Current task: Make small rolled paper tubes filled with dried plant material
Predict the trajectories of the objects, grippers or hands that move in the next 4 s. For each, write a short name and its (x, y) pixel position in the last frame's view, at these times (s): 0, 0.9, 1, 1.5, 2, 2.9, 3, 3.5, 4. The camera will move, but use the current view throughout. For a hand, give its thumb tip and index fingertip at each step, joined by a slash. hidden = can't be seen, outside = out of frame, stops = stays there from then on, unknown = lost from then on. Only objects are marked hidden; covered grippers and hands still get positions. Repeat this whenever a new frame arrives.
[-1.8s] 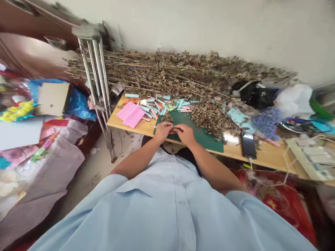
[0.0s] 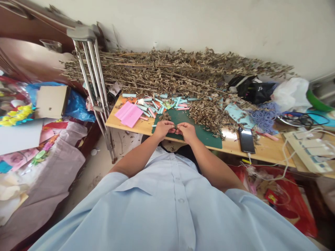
right hand: (177, 126)/(177, 126) (185, 124)/(181, 123) (181, 127)/(179, 125) (178, 130)/(175, 130) (179, 130)/(178, 130) (183, 128)/(183, 128) (184, 128)/(184, 128) (185, 129)/(182, 128) (180, 131)/(179, 129)

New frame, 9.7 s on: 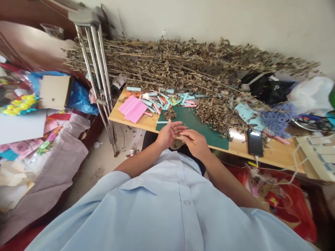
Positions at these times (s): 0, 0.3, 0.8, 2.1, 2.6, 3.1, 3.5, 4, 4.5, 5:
light blue paper tube: (162, 122) (162, 122) (166, 122) (180, 126) stops
wad of dried leaves: (179, 134) (185, 128) (186, 127) (185, 124) (184, 125) (184, 125) (187, 127) hidden hidden hidden
left hand: (171, 119)/(182, 124) (162, 124)/(162, 119) (162, 123)/(164, 122) (179, 129)/(179, 129) stops
right hand: (182, 137)/(179, 135) (186, 131)/(185, 130) (187, 130)/(187, 129) (186, 125)/(184, 123) (186, 127)/(183, 125) (187, 128)/(183, 128) (188, 128)/(186, 129) (187, 129)/(186, 131) (189, 129)/(186, 130) (188, 128)/(186, 125)

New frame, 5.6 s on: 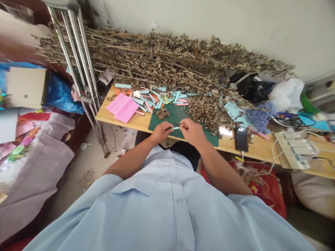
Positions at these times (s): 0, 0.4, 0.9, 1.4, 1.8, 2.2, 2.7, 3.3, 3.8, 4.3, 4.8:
right hand: (182, 128)/(179, 124) (183, 128)/(179, 123) (182, 127)/(178, 125) (181, 128)/(178, 121) (180, 130)/(177, 121) (180, 130)/(176, 123) (180, 129)/(176, 129) (178, 128)/(174, 126) (178, 128)/(175, 128) (177, 128)/(176, 130) (178, 127)/(175, 127)

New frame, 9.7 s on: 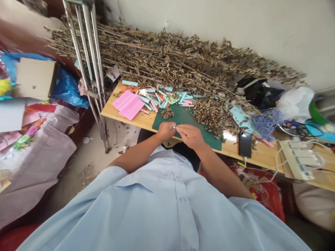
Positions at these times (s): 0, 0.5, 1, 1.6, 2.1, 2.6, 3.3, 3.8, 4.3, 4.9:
light blue paper tube: (174, 128) (174, 128) (174, 128) (173, 127) (173, 127) (172, 126) (172, 126) (169, 123) (171, 120) (177, 123)
left hand: (174, 129)/(173, 132) (175, 129)/(173, 132) (176, 129)/(174, 132) (175, 128)/(172, 131) (175, 128)/(172, 131) (174, 128)/(172, 131) (174, 128)/(170, 131) (178, 123)/(168, 127) (175, 121)/(175, 121) (181, 123)/(182, 123)
right hand: (179, 131)/(174, 130) (178, 130)/(174, 130) (178, 129)/(174, 128) (179, 129)/(175, 125) (177, 132)/(172, 127) (177, 132)/(172, 125) (175, 132)/(170, 127) (192, 120)/(192, 122) (189, 124)/(189, 125) (174, 131)/(175, 125)

